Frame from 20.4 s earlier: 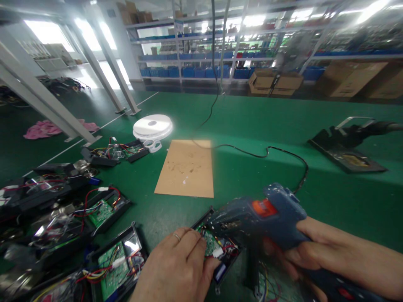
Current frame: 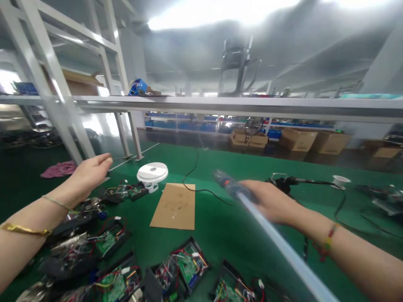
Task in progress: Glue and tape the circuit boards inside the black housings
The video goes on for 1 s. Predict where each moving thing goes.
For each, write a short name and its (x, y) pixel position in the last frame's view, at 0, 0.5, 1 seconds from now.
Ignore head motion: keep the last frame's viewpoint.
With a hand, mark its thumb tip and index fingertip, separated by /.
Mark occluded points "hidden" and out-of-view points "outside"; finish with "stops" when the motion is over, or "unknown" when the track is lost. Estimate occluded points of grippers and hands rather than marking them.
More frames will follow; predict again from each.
blue hot glue gun: (234, 188) (173, 197) (175, 192)
left hand: (118, 154)/(111, 155) (96, 170)/(94, 167) (93, 188)/(92, 182)
right hand: (245, 201)/(237, 196) (173, 206)/(177, 200) (175, 200)/(177, 193)

